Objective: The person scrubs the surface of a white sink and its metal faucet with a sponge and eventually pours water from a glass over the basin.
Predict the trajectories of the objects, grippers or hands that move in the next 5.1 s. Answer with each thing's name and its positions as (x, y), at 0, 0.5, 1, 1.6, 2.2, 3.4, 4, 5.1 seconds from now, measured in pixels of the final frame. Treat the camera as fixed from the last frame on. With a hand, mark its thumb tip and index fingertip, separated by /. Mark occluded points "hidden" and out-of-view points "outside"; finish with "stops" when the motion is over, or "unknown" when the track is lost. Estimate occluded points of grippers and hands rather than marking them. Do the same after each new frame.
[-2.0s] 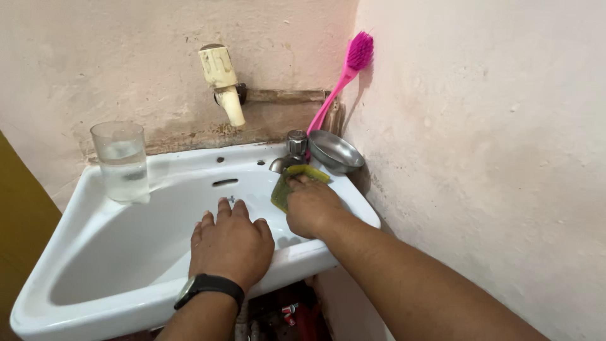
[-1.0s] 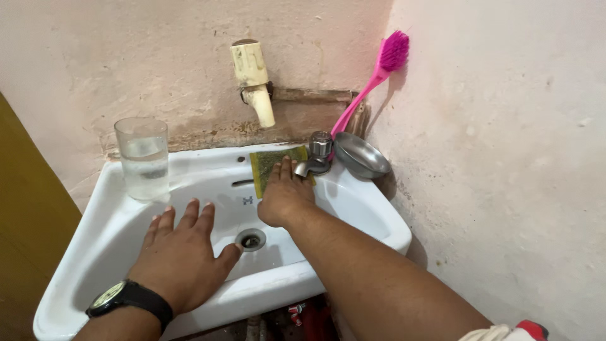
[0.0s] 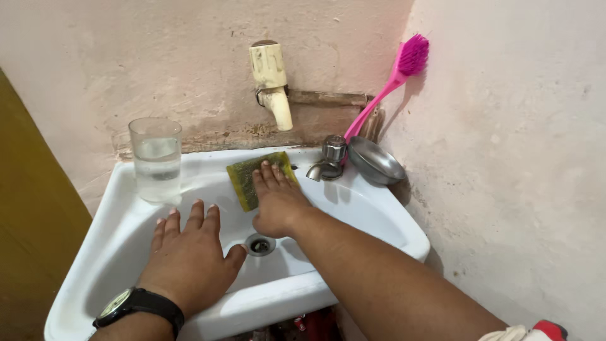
yellow-green scouring sponge: (259, 178) (253, 180) (245, 180) (230, 184) (216, 195) (141, 224) (131, 252) (211, 294)
right hand: (264, 217)/(263, 169) (254, 221)/(254, 170) (248, 217)/(244, 171) (242, 210)/(220, 171) (216, 230)/(235, 179) (140, 260)/(136, 223) (126, 253)/(121, 232) (243, 308)/(213, 268)

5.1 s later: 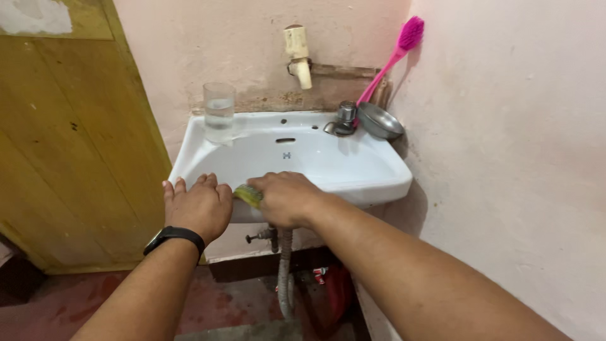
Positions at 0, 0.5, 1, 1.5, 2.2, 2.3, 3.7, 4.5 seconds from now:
yellow-green scouring sponge: (249, 195) (263, 191) (283, 191) (288, 188) (320, 183) (315, 184) (358, 175) (377, 168)
left hand: (220, 183)/(212, 174) (239, 184)/(227, 177) (244, 182)/(233, 182) (252, 181)/(244, 183) (280, 181)/(265, 171) (280, 182)/(266, 171) (293, 180)/(275, 170) (315, 180)/(298, 168)
right hand: (269, 204)/(250, 182) (274, 192)/(270, 182) (295, 188)/(287, 179) (300, 188)/(294, 178) (327, 185)/(322, 175) (324, 185)/(321, 178) (353, 182)/(348, 168) (374, 175)/(369, 169)

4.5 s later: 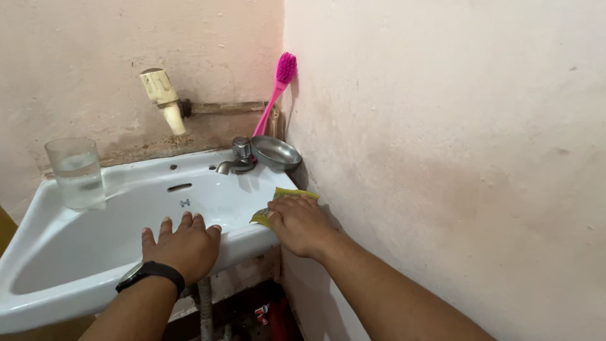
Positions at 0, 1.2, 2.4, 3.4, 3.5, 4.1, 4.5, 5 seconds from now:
yellow-green scouring sponge: (278, 204) (283, 203) (278, 142) (266, 155) stops
left hand: (213, 229)/(197, 216) (215, 228)/(201, 206) (242, 210)/(216, 180) (254, 195)/(236, 162) (254, 195)/(235, 165) (253, 193)/(235, 165) (252, 189)/(234, 167) (249, 188)/(234, 167)
right hand: (274, 213)/(273, 205) (292, 215)/(291, 205) (288, 149)/(283, 131) (272, 161)/(264, 156) (278, 160)/(269, 155) (277, 157)/(270, 153) (280, 162)/(269, 158) (280, 162)/(270, 158)

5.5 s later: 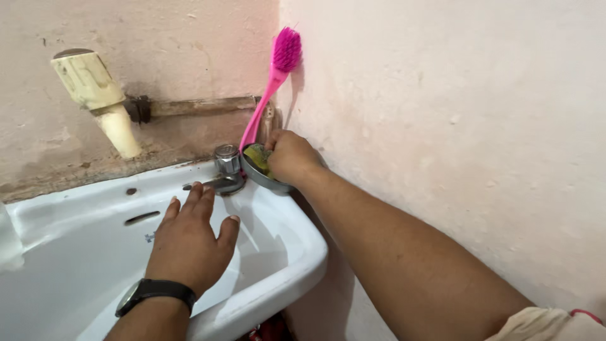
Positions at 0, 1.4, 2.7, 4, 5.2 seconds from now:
yellow-green scouring sponge: (258, 157) (254, 161) (251, 126) (76, 239) (81, 227)
clear drinking glass: (8, 237) (8, 237) (8, 237) (8, 237) outside
left hand: (232, 219)/(208, 190) (227, 225)/(205, 190) (224, 221)/(205, 188) outside (30, 231)/outside
right hand: (276, 161)/(269, 153) (273, 165)/(261, 153) (271, 128)/(260, 110) (104, 231)/(84, 217) (110, 219)/(89, 209)

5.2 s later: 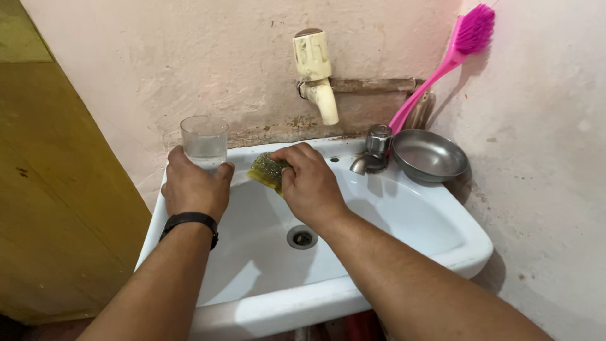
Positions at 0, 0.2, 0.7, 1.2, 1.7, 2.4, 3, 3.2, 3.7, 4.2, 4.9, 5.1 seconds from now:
yellow-green scouring sponge: (268, 171) (266, 172) (274, 173) (277, 185) (294, 186) (305, 192) (312, 219) (320, 222) (345, 215) (389, 204) (419, 186) (424, 185)
clear drinking glass: (205, 147) (204, 146) (191, 164) (195, 184) (208, 211) (219, 227) (240, 241) (247, 244) (259, 246) (323, 237) (360, 216) (371, 215)
left hand: (229, 168)/(181, 151) (227, 168)/(183, 156) (214, 186)/(172, 171) (213, 218)/(171, 199) (223, 251)/(181, 201) (224, 273)/(189, 215) (234, 294)/(207, 218) (237, 297)/(212, 220) (245, 298)/(225, 221) (312, 287)/(292, 208) (354, 258)/(328, 192) (363, 255)/(342, 193)
right hand: (289, 169)/(275, 158) (287, 170)/(274, 159) (293, 169)/(281, 157) (299, 182)/(287, 168) (313, 186)/(305, 171) (323, 192)/(317, 173) (343, 216)/(322, 199) (351, 221)/(328, 204) (370, 214)/(354, 195) (418, 207)/(403, 184) (445, 188)/(436, 169) (447, 188)/(437, 169)

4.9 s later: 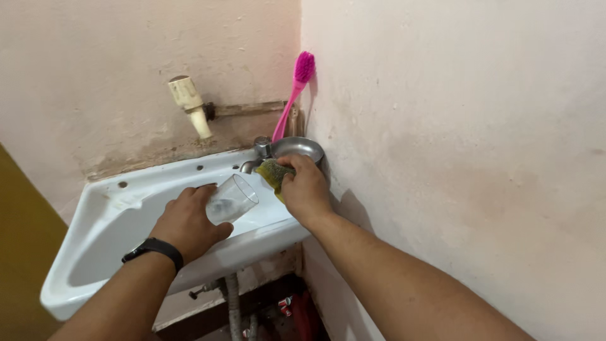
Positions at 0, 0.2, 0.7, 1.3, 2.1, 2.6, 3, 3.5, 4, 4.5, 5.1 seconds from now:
yellow-green scouring sponge: (273, 175) (275, 174) (280, 172) (265, 174) (259, 179) (212, 183) (181, 185) (181, 186) (181, 187) (184, 188) (174, 193)
clear drinking glass: (231, 200) (242, 199) (253, 201) (235, 188) (220, 190) (165, 183) (123, 175) (115, 172) (111, 171) (112, 172) (116, 176)
left hand: (230, 230)/(212, 189) (240, 228)/(225, 189) (247, 226)/(237, 189) (240, 211)/(217, 186) (225, 214)/(200, 191) (179, 205)/(147, 187) (143, 194)/(106, 179) (137, 188)/(102, 179) (135, 185)/(95, 179) (138, 189)/(99, 185) (116, 228)/(72, 206)
right hand: (289, 174)/(282, 162) (290, 173)/(283, 162) (297, 172)/(289, 161) (281, 175)/(272, 163) (274, 178)/(265, 167) (227, 182)/(219, 172) (200, 182)/(187, 173) (198, 183)/(186, 175) (200, 183)/(188, 176) (202, 184)/(190, 177) (192, 188)/(180, 182)

